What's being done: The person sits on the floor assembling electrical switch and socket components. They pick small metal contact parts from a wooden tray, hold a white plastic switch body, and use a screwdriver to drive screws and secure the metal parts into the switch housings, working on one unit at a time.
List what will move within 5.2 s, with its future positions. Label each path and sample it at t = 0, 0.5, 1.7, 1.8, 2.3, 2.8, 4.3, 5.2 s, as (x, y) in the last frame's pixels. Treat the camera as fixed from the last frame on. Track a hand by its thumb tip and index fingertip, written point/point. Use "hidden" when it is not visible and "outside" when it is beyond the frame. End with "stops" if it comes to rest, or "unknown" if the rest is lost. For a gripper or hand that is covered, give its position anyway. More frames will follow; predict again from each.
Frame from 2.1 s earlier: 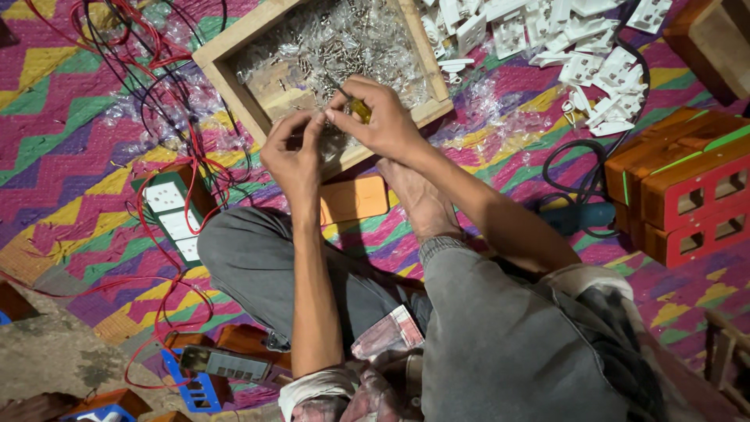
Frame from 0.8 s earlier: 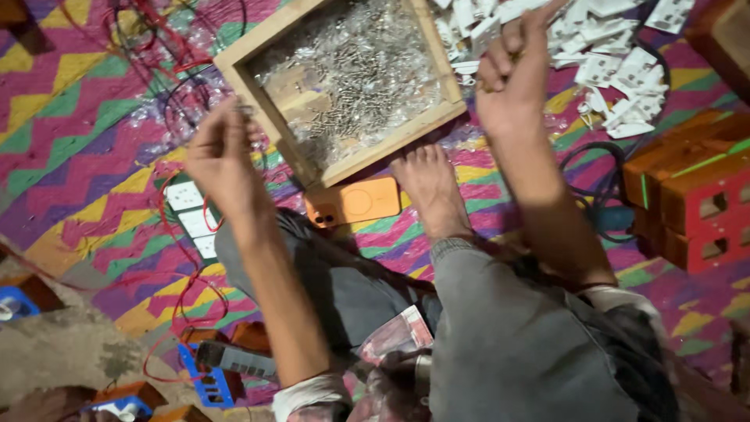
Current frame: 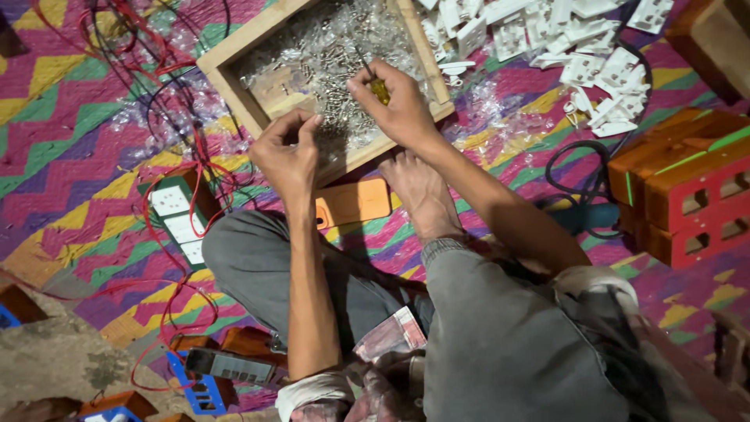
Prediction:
yellow-handled screwdriver: (375, 84) (375, 88) (372, 88) (370, 89) (360, 114) (361, 107) (359, 111) (357, 120)
small clear screw packet: hidden hidden hidden hidden (329, 127) (337, 125) (328, 125) (308, 121)
left hand: (309, 117)/(308, 116) (291, 118)/(291, 114) (312, 144)/(301, 136) (310, 139)/(301, 134) (320, 128)/(321, 129) (329, 128)/(330, 123) (319, 126)/(306, 118) (302, 127)/(300, 124)
right hand: (352, 85)/(360, 91) (349, 89)/(360, 94) (347, 87)/(355, 90) (347, 89)/(355, 92) (336, 133)/(337, 120) (342, 119)/(349, 116) (337, 126)/(338, 119) (342, 125)/(321, 109)

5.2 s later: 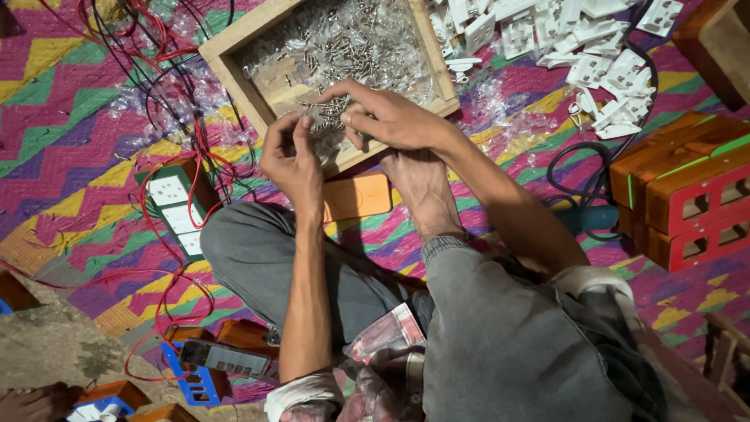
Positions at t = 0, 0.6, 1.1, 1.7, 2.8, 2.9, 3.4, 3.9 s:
yellow-handled screwdriver: (361, 114) (352, 120) (371, 63) (369, 118) (609, 8) (589, 21) (399, 81) (383, 87)
small clear screw packet: (311, 113) (314, 118) (319, 151) (333, 129) (338, 148) (327, 135) (323, 137) (226, 135)
left hand: (305, 118)/(303, 116) (307, 131)/(304, 114) (311, 145)/(309, 140) (328, 133)/(325, 128) (331, 141)/(334, 135) (318, 134)/(317, 126) (311, 132)/(309, 128) (224, 140)/(215, 139)
right hand: (346, 118)/(325, 100) (337, 125)/(327, 114) (373, 70)/(365, 55) (343, 131)/(341, 120) outside outside (375, 74)/(381, 62) (367, 87)/(373, 75)

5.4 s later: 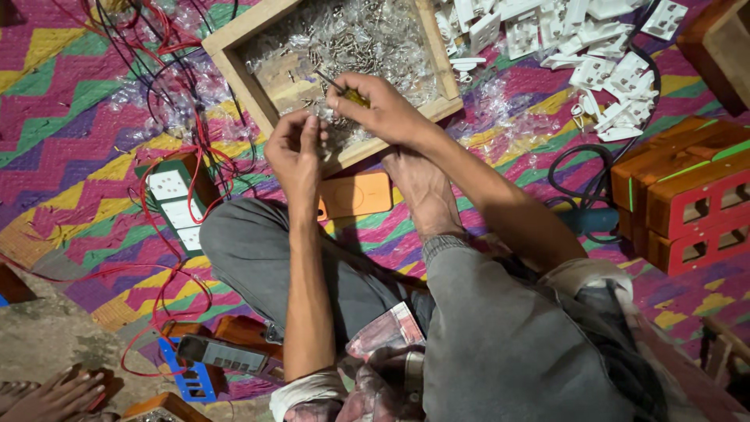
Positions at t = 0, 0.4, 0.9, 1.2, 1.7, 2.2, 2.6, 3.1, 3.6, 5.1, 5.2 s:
yellow-handled screwdriver: (347, 93) (347, 99) (344, 106) (341, 110) (346, 119) (345, 121) (346, 117) (387, 75) (370, 116) (525, 33) (530, 34)
small clear screw packet: (322, 111) (321, 113) (325, 112) (315, 112) (309, 118) (310, 121) (310, 121) (350, 147) (333, 133) (318, 138) (319, 139)
left hand: (312, 118)/(315, 116) (314, 117)/(316, 118) (322, 117)/(320, 112) (302, 115)/(300, 112) (297, 116)/(294, 114) (298, 117)/(295, 115) (297, 117)/(294, 113) (333, 139)/(336, 133) (326, 130)/(322, 127) (306, 132)/(304, 132) (307, 132)/(306, 133)
right hand: (331, 102)/(331, 103) (326, 116)/(329, 108) (331, 115)/(334, 102) (330, 110)/(319, 103) (327, 120)/(305, 107) (324, 124)/(312, 116) (327, 122)/(309, 114) (359, 66)/(351, 54) (340, 129)/(343, 118) (511, 9)/(509, 7) (516, 9)/(517, 0)

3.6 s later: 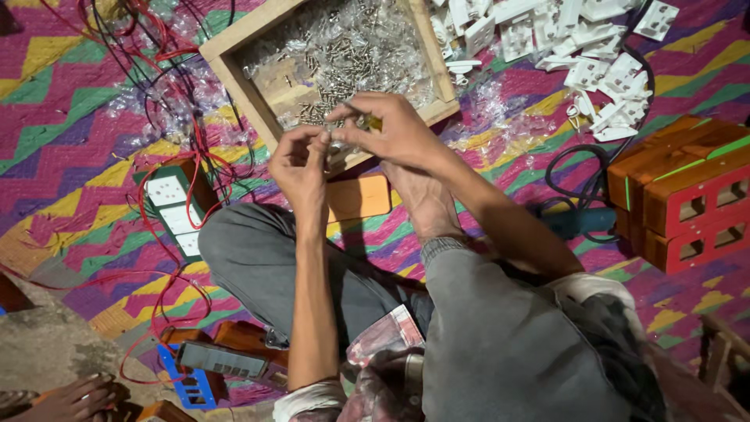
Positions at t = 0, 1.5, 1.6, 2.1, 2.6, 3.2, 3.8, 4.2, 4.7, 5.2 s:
yellow-handled screwdriver: (368, 118) (520, 34) (524, 35) (445, 73) (379, 78) (389, 86) (378, 96) (375, 94) (371, 91) (367, 88)
small clear screw packet: (330, 136) (316, 142) (317, 142) (193, 145) hidden hidden hidden hidden hidden hidden
left hand: (324, 133)/(320, 130) (304, 135)/(302, 136) (305, 135)/(304, 136) (204, 153)/(185, 146) (266, 135)/(228, 125) (339, 131)/(320, 111) (233, 140)/(229, 139) (240, 143)/(184, 135) (276, 129)/(252, 119) (317, 124)/(310, 107)
right hand: (337, 132)/(341, 121) (506, 11)/(503, 9) (510, 10)/(511, 2) (408, 58)/(412, 52) (360, 96)/(365, 82) (356, 97)/(361, 97) (361, 93)/(355, 83) (366, 36)/(351, 11) (344, 37)/(349, 12) (337, 94)/(340, 93)

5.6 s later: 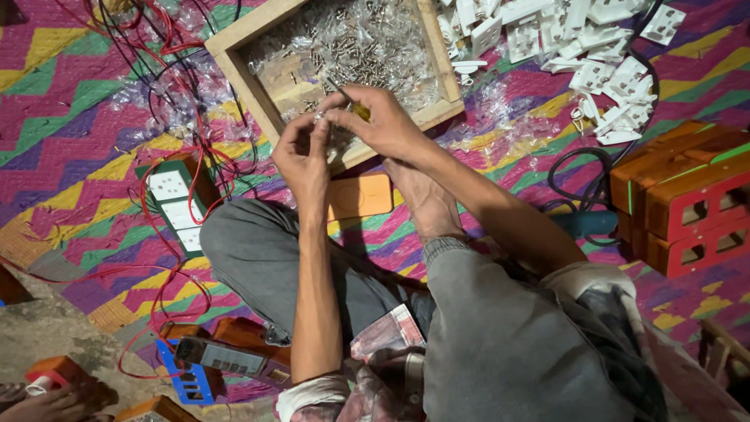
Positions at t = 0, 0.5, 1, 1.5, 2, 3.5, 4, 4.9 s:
yellow-handled screwdriver: (355, 107) (351, 109) (346, 120) (352, 124) (361, 116) (487, 53) (374, 95) (357, 118)
small clear screw packet: (320, 117) (319, 118) (302, 117) (311, 120) (331, 120) (324, 132) (334, 137) (336, 125)
left hand: (322, 121)/(320, 116) (311, 124)/(308, 116) (294, 125)/(291, 117) (305, 122)/(302, 115) (319, 124)/(316, 116) (318, 129)/(322, 124) (326, 134)/(324, 131) (333, 132)/(329, 127)
right hand: (330, 115)/(326, 107) (331, 113)/(332, 106) (333, 124)/(318, 108) (336, 126)/(321, 115) (337, 108)/(336, 98) (511, 9)/(479, 9) (342, 104)/(340, 87) (343, 132)/(346, 116)

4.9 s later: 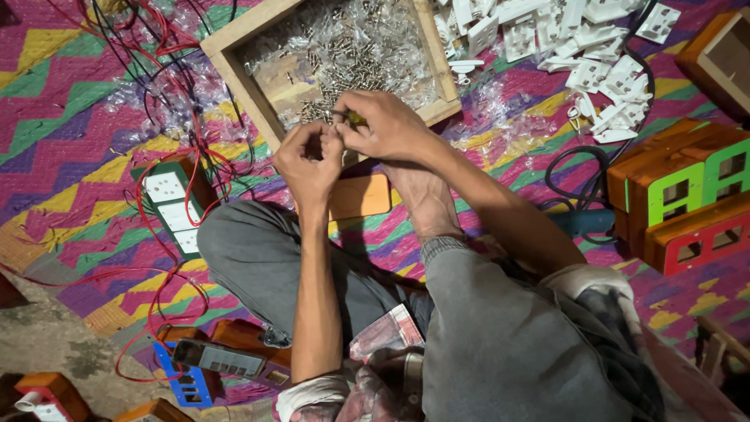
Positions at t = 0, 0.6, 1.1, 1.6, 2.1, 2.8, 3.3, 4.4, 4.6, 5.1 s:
yellow-handled screwdriver: (354, 118) (377, 80) (358, 68) (358, 70) (366, 84) (348, 107) (348, 102) (352, 114) (352, 119) (347, 123)
small clear screw packet: (333, 125) (227, 138) hidden hidden hidden hidden hidden hidden hidden hidden
small clear screw packet: hidden hidden hidden hidden (336, 89) (317, 119) (324, 120) (311, 114) (306, 118) (306, 125)
left hand: (330, 132)/(326, 127) (231, 141)/(243, 153) (248, 130)/(234, 121) (286, 123)/(276, 117) (330, 121)/(313, 103) (313, 120)/(312, 129) (310, 117)/(318, 125) (304, 119)/(303, 116) (298, 121)/(297, 119) (295, 129)/(294, 121)
right hand: (340, 132)/(343, 117) (355, 80)/(349, 61) (344, 71)/(347, 51) (344, 73)/(349, 61) (338, 86)/(343, 78) (327, 121)/(326, 114) (331, 113)/(335, 111) (336, 117)/(314, 101) (333, 121)/(308, 102) (327, 126)/(311, 116)

